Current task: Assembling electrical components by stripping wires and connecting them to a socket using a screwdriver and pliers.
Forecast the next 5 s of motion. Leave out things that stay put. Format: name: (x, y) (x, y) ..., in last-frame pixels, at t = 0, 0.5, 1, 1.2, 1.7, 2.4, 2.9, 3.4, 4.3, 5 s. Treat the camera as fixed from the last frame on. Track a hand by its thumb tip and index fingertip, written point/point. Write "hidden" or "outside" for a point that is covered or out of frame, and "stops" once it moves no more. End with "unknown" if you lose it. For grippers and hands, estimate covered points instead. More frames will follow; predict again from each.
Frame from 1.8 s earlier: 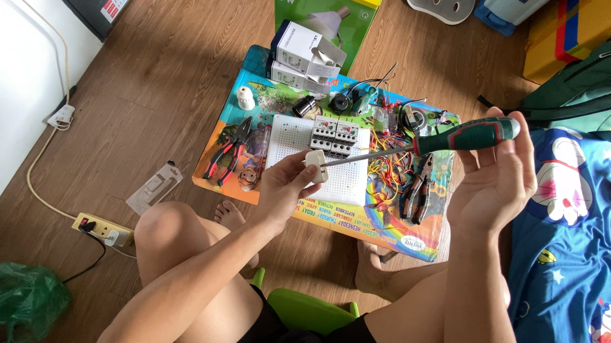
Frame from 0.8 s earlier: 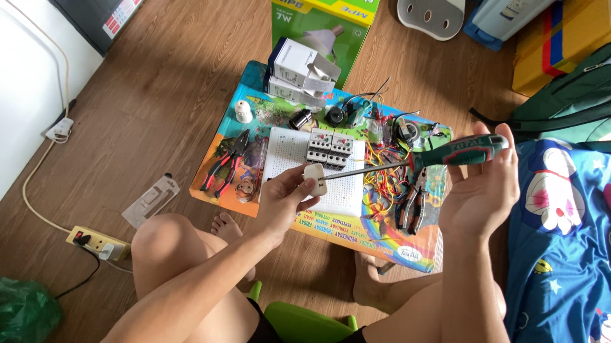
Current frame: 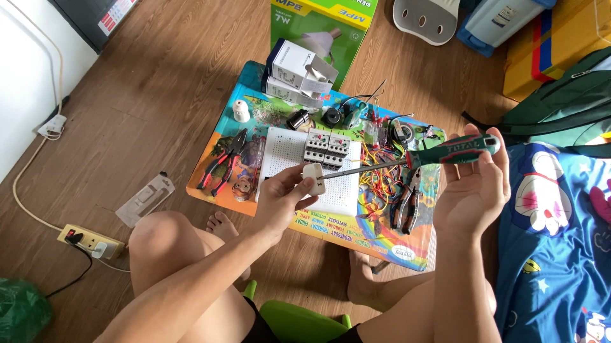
green-handled screwdriver: (412, 159) (412, 159) (413, 159) (411, 158) (412, 160) (416, 159) (455, 166) (456, 171) (419, 181) (401, 197)
left hand: (311, 181)/(313, 167) (312, 182)/(314, 167) (311, 182)/(313, 168) (310, 181)/(314, 169) (311, 181)/(313, 168) (311, 182)/(315, 169) (306, 174)/(308, 161) (297, 175)/(308, 165) (292, 179)/(307, 167) (290, 177)/(307, 167)
right hand: (483, 159)/(490, 131) (487, 160)/(492, 132) (490, 157)/(494, 131) (484, 149)/(495, 132) (485, 149)/(492, 131) (484, 154)/(487, 136) (515, 148)/(520, 140) (511, 144)/(502, 141) (427, 149)/(435, 141) (400, 170)/(417, 165)

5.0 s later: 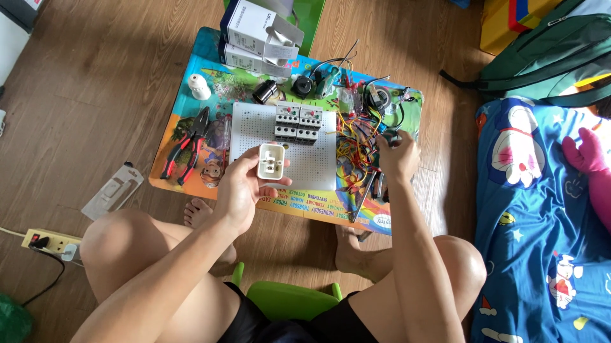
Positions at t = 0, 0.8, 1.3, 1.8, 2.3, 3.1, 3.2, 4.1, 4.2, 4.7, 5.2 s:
white socket housing: (271, 161) (272, 163) (271, 163) (274, 164) (275, 164) (276, 165) (276, 165) (278, 165) (280, 168) (301, 182) (308, 182)
short red wire: hidden hidden hidden hidden hidden hidden (360, 146) (359, 139) (361, 141) (357, 177) (359, 175)
left hand: (256, 159)/(274, 145) (258, 156)/(278, 146) (257, 156)/(277, 147) (260, 156)/(279, 147) (261, 156)/(281, 147) (262, 157)/(281, 148) (262, 157)/(281, 148) (265, 154)/(285, 148) (267, 155)/(288, 151) (314, 211)/(311, 169) (320, 208)/(319, 168)
right hand: (377, 137)/(394, 131) (356, 140)/(356, 139) (351, 142)/(354, 139) (359, 124)/(359, 126) (365, 121)/(367, 119) (356, 156)/(357, 148) (361, 150)/(362, 143) (355, 143)/(364, 135) (358, 140)/(367, 131) (352, 183)/(357, 170) (351, 183)/(357, 171)

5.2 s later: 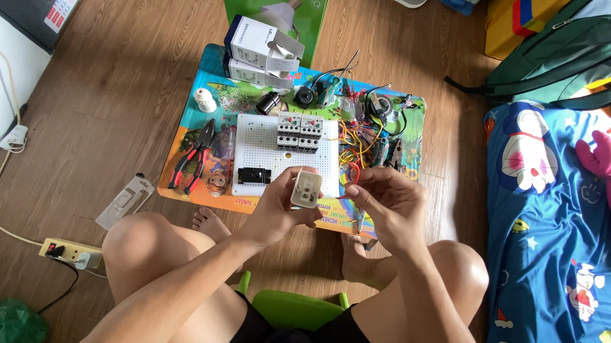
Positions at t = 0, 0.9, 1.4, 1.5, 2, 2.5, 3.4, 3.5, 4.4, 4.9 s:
white socket housing: (306, 189) (284, 196) (293, 211) (293, 210) (287, 200) (284, 197) (313, 180) (317, 183) (311, 177) (308, 174)
short red wire: (355, 181) (341, 183) (337, 184) (337, 184) (336, 184) (336, 184) (375, 169) (383, 167) (375, 165) (374, 166)
left hand: (319, 214)/(318, 175) (309, 208)/(308, 170) (313, 217)/(317, 183) (311, 216)/(315, 182) (308, 209)/(307, 174) (307, 210)/(305, 171) (313, 188)/(316, 160) (313, 191)/(319, 172) (313, 178)/(312, 153) (228, 145)/(216, 136)
right hand: (347, 189)/(353, 177) (336, 192)/(340, 186) (333, 190)/(337, 184) (331, 191)/(336, 185) (329, 191)/(333, 185) (329, 191)/(334, 184) (370, 175)/(373, 169) (380, 171)/(386, 165) (369, 172)/(374, 165) (375, 174)/(375, 162)

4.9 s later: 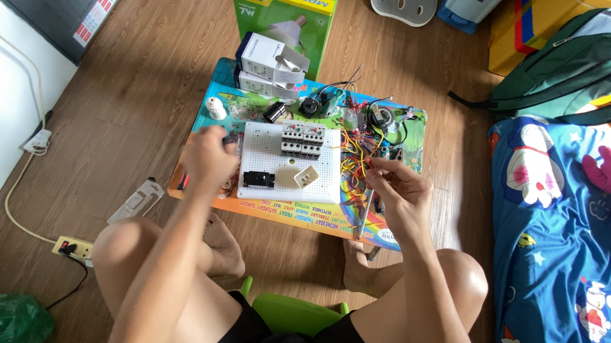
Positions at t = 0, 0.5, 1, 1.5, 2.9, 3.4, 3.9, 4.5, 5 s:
short red wire: (368, 166) (357, 172) (351, 176) (349, 176) (349, 170) (349, 176) (335, 193) (319, 179) (354, 170)
red and black pliers: (191, 177) (210, 153) (213, 136) (284, 184) (283, 169) (289, 176) (288, 176) (275, 170) (296, 179)
left hand: (234, 147)/(224, 139) (216, 170)/(204, 171) (233, 141)/(220, 151) (276, 182)/(283, 197) (296, 192)/(286, 200) (310, 205)/(295, 208) (318, 205)/(302, 202) (304, 196)/(292, 199) (297, 199)/(296, 211)
right hand: (369, 173)/(369, 162) (363, 183)/(353, 174) (356, 181)/(348, 178) (350, 176)/(348, 174) (350, 171)/(348, 171) (344, 175)/(346, 175) (323, 188)/(333, 188) (306, 188)/(308, 184) (344, 177)/(342, 174)

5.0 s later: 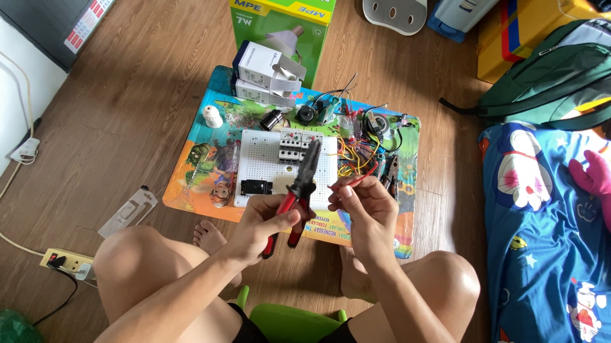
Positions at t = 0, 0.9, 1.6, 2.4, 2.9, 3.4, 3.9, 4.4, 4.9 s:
short red wire: (355, 181) (359, 183) (360, 184) (360, 185) (361, 182) (362, 183) (360, 181) (359, 184) (355, 205)
red and black pliers: (298, 191) (298, 197) (312, 203) (314, 205) (314, 204) (313, 204) (313, 204) (310, 206) (310, 209)
left hand: (299, 212)/(298, 223) (307, 229)/(299, 233) (311, 217)/(296, 222) (307, 216)/(295, 222) (308, 216)/(296, 221) (306, 215)/(294, 222) (303, 216)/(288, 226) (303, 214)/(286, 229) (301, 215)/(283, 226)
right hand: (345, 188)/(343, 185) (349, 187)/(348, 185) (347, 195)/(349, 193) (350, 195)/(351, 193) (349, 195)/(352, 193) (350, 195)/(352, 191) (344, 196)/(353, 179) (341, 191)/(340, 205) (340, 199)/(342, 211)

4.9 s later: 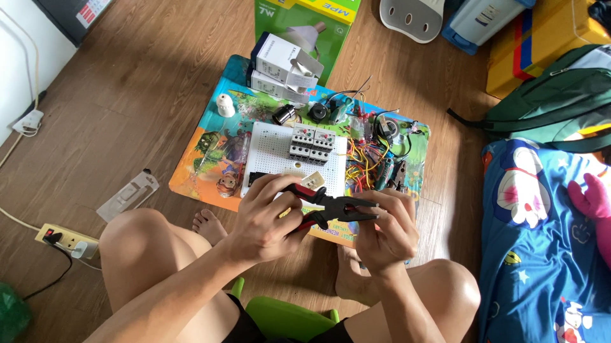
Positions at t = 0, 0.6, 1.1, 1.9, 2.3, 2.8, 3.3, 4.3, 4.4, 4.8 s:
red and black pliers: (326, 207) (326, 208) (326, 205) (327, 197) (328, 198) (325, 198) (327, 196) (324, 194) (324, 191) (325, 188)
left hand: (315, 212)/(297, 221) (314, 214)/(296, 223) (311, 210)/(296, 225) (319, 206)/(300, 216) (316, 203)/(297, 216) (313, 205)/(297, 218) (313, 203)/(296, 213) (316, 201)/(298, 211) (316, 200)/(298, 209) (303, 196)/(300, 208)
right hand: (358, 199)/(358, 211) (352, 199)/(354, 210) (351, 197)/(353, 205) (354, 194)/(354, 199) (355, 197)/(355, 203) (352, 196)/(351, 200) (356, 195)/(347, 198) (352, 196)/(349, 205) (353, 195)/(350, 203) (354, 189)/(347, 200)

